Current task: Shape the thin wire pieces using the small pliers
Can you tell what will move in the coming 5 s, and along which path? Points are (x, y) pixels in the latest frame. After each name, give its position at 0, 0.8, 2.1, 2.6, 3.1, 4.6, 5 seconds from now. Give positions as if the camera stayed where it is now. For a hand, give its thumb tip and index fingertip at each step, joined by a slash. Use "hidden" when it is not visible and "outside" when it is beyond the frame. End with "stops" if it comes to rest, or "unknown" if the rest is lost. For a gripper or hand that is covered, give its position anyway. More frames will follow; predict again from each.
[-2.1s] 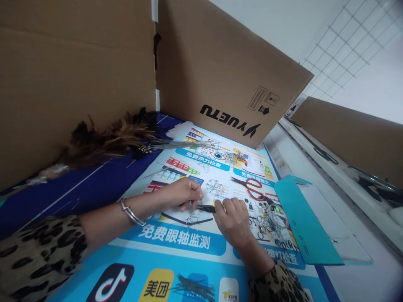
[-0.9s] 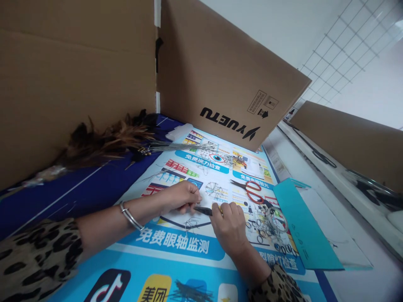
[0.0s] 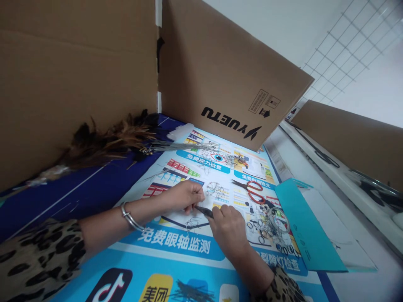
small pliers with black and yellow handles: (207, 212) (209, 217) (213, 207) stops
left hand: (206, 198)/(201, 202) (207, 202)/(203, 209) (198, 201)/(200, 200) (194, 221)/(195, 218) (198, 226)/(198, 228) (209, 204)/(206, 209) (212, 208)/(209, 213)
right hand: (210, 216)/(215, 215) (208, 222)/(215, 226) (213, 211)/(217, 213) (213, 210)/(217, 213) (212, 212)/(218, 216) (212, 215)/(215, 222) (211, 215)/(213, 222)

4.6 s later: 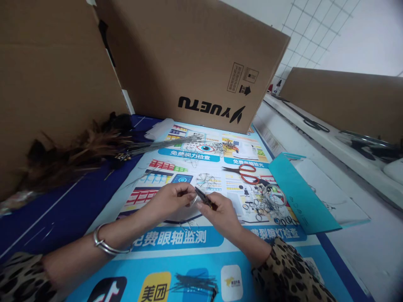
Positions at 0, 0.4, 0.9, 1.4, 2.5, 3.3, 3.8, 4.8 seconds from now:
thin wire piece: (195, 200) (195, 202) (196, 195) (187, 197) (188, 199) (187, 200) (188, 203) (184, 202)
left hand: (196, 195)/(193, 200) (199, 199)/(196, 204) (197, 190)/(196, 195) (193, 185)/(192, 192) (192, 188)/(191, 193) (190, 191)/(192, 197) (192, 193)/(193, 199) (194, 190)/(190, 195)
right hand: (200, 205)/(205, 211) (199, 205)/(202, 211) (203, 202)/(209, 207) (214, 198)/(217, 198) (215, 195)/(216, 195) (205, 207)/(213, 205) (205, 212)/(214, 211) (210, 197)/(212, 199)

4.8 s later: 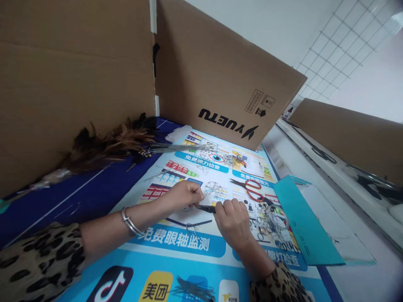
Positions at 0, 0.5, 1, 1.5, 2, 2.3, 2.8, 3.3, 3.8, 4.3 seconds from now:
small pliers with black and yellow handles: (208, 209) (207, 209) (207, 209) (208, 211) (209, 216) (210, 217) (211, 207) stops
left hand: (206, 197)/(201, 201) (205, 198)/(201, 201) (207, 196)/(201, 201) (205, 197)/(203, 202) (205, 203)/(205, 207) (205, 206)/(205, 211) (197, 195)/(195, 200) (198, 207)/(197, 209) (196, 228)/(198, 228) (202, 227)/(204, 229)
right hand: (219, 207)/(220, 209) (219, 208)/(219, 208) (220, 208)/(220, 210) (213, 214)/(216, 214) (208, 220)/(215, 224) (207, 223)/(215, 228) (211, 211)/(217, 214) stops

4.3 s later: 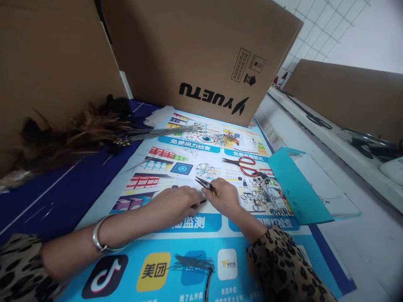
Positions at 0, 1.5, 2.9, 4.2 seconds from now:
small pliers with black and yellow handles: (206, 185) (203, 190) (202, 196) (201, 195)
left hand: (195, 208)/(197, 209) (192, 181)/(188, 185) (193, 183)/(194, 187) (197, 182)/(194, 184)
right hand: (205, 189)/(212, 192) (211, 188)/(215, 190) (200, 203)/(211, 205) (205, 197)/(211, 196)

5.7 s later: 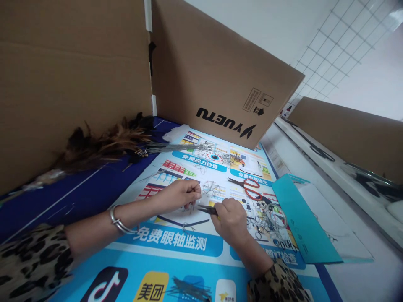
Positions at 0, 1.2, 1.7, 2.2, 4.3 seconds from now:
small pliers with black and yellow handles: (208, 210) (204, 212) (203, 214) (207, 221) (208, 210)
left hand: (203, 195)/(198, 199) (203, 198)/(199, 202) (199, 199)/(199, 204) (201, 209)/(200, 212) (190, 228)/(196, 223)
right hand: (215, 210)/(218, 212) (214, 210)/(215, 213) (206, 220)/(211, 219) (204, 227)/(213, 231) (206, 215)/(214, 218)

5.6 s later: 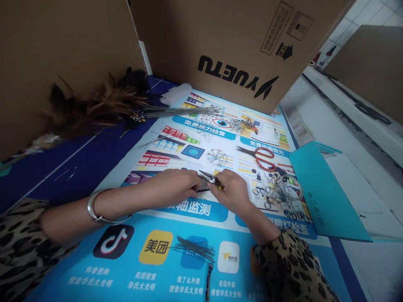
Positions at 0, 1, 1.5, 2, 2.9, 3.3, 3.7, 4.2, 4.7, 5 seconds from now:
small pliers with black and yellow handles: (211, 179) (215, 178) (213, 178) (214, 179) (212, 182) (211, 182) (211, 182) (211, 184) (211, 188) (214, 179)
thin wire piece: hidden (199, 193) (192, 175) (195, 177) (195, 180) (195, 181) (194, 181) (194, 180) (194, 185) (196, 173)
left hand: (197, 192)/(199, 192) (203, 185)/(201, 194) (198, 168)/(194, 174) (201, 171)/(196, 177) (204, 169)/(201, 173) (203, 170)/(200, 175) (204, 170)/(201, 173) (199, 171)/(200, 176) (197, 176)/(199, 183) (197, 170)/(198, 173)
right hand: (210, 185)/(218, 187) (213, 182)/(220, 186) (219, 180)/(222, 180) (219, 180)/(223, 178) (221, 180)/(222, 176) (222, 179)/(222, 176) (223, 180)/(223, 179) (215, 187)/(220, 187) (209, 194)/(219, 197) (214, 184)/(221, 186)

